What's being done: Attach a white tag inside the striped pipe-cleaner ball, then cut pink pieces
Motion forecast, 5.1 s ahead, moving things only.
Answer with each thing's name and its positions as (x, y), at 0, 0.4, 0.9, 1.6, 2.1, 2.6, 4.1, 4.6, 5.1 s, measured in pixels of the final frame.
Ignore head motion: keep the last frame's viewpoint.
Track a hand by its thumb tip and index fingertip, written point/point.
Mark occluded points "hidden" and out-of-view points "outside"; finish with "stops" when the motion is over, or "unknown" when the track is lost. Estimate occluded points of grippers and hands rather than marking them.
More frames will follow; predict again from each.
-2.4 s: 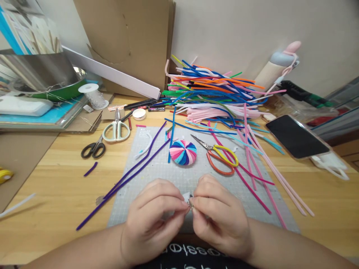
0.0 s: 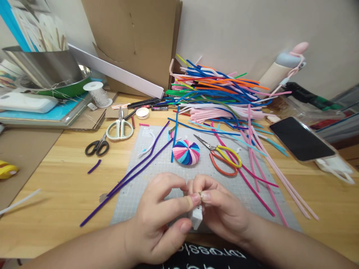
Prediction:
white tag with metal clasp: (196, 215) (203, 208) (187, 214) (186, 219) (183, 218) (182, 208) hidden hidden hidden
left hand: (186, 225)/(203, 201) (186, 229)/(202, 193) (195, 202)/(200, 176) (196, 205)/(206, 180) (196, 207)/(204, 180) (182, 180)/(193, 174) (196, 203)/(195, 197) stops
right hand: (201, 197)/(201, 202) (205, 192)/(206, 197) (191, 201)/(194, 207) (191, 206)/(194, 217) (191, 206)/(195, 217) (193, 202)/(188, 207) (217, 191)/(215, 193) (214, 195)/(211, 196) (213, 194)/(211, 197)

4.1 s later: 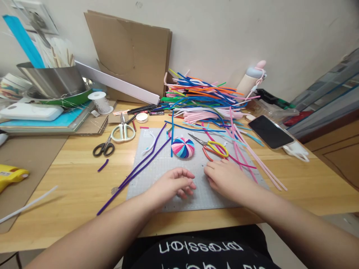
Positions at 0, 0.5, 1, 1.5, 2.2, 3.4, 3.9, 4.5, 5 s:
left hand: (195, 180)/(194, 178) (195, 181)/(194, 179) (195, 182)/(194, 179) (195, 183)/(194, 180) (195, 181)/(194, 178) (188, 167)/(186, 164) (188, 162)/(187, 162) (189, 163)/(188, 162) (190, 167)/(189, 165)
right hand: (211, 175)/(209, 177) (208, 178)/(206, 180) (208, 177)/(207, 180) (206, 177)/(207, 182) (209, 178)/(207, 180) (189, 168)/(187, 162) (190, 166)/(189, 165) (192, 167)/(191, 166) (191, 168)/(193, 168)

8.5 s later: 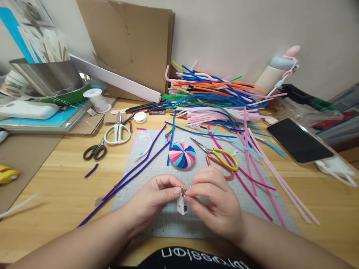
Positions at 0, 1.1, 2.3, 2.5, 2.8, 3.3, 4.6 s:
white tag with metal clasp: (182, 204) (182, 204) (184, 196) (187, 198) (186, 196) (185, 193) (182, 195)
left hand: (184, 190)/(184, 191) (184, 190)/(179, 189) (180, 185)/(177, 185) (184, 201)/(182, 193) (183, 199)/(181, 193) (182, 191)/(181, 190) (181, 189)/(178, 189)
right hand: (190, 194)/(188, 197) (181, 192)/(181, 189) (184, 186)/(183, 187) (186, 188)/(183, 188) (185, 188)/(183, 185) (184, 186)/(183, 188) (182, 188)/(181, 189)

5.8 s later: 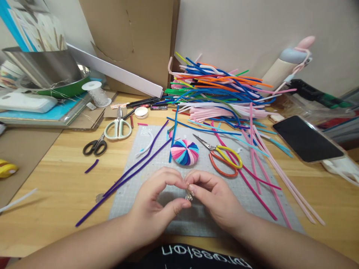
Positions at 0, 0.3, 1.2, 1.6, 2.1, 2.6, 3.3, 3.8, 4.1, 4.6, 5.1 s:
left hand: (187, 202)/(188, 190) (189, 203)/(187, 188) (179, 192)/(186, 186) (181, 194)/(185, 185) (185, 199)/(187, 186) (184, 192)/(185, 183) (184, 185)/(182, 185) (183, 181)/(181, 182) (188, 187)/(183, 184) (183, 179)/(182, 183) (187, 185)/(183, 187)
right hand: (187, 186)/(187, 189) (187, 186)/(186, 188) (189, 184)/(187, 186) (187, 186)/(186, 187) (187, 185)/(186, 186) (186, 186)/(186, 188) (185, 188)/(185, 190) (185, 187)/(186, 190) (185, 184)/(187, 186) (188, 183)/(189, 178) (188, 188)/(189, 189)

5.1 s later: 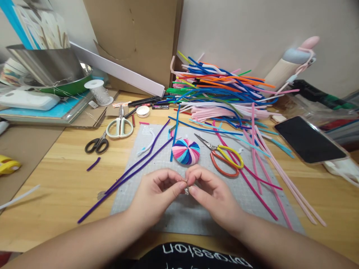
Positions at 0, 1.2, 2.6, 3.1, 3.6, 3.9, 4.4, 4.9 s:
white tag with metal clasp: (187, 191) (189, 188) (187, 187) (187, 188) (185, 191) (187, 194) (192, 202) (188, 198)
right hand: (190, 186)/(190, 188) (191, 181)/(191, 180) (191, 189)/(192, 184) (191, 193)/(190, 193) (190, 188)/(190, 189) (190, 184)/(192, 187) (189, 185)/(190, 186) (190, 180)/(190, 179)

